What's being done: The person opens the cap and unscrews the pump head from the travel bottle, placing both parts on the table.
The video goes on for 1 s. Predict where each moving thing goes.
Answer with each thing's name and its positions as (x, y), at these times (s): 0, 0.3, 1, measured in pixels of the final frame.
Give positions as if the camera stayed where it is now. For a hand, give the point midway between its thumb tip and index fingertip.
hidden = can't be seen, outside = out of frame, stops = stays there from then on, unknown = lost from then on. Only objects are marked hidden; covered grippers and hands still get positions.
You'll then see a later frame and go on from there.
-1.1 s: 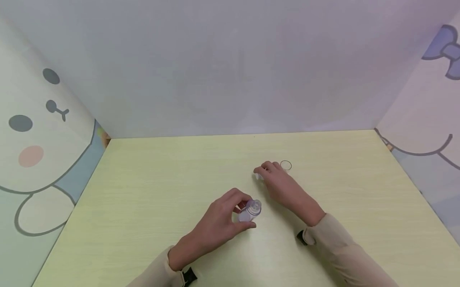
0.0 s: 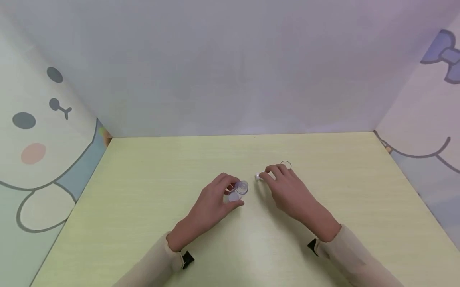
clear travel bottle: (238, 191) (234, 177) (231, 172)
left hand: (242, 197) (239, 183) (235, 177)
right hand: (270, 184) (276, 191) (292, 208)

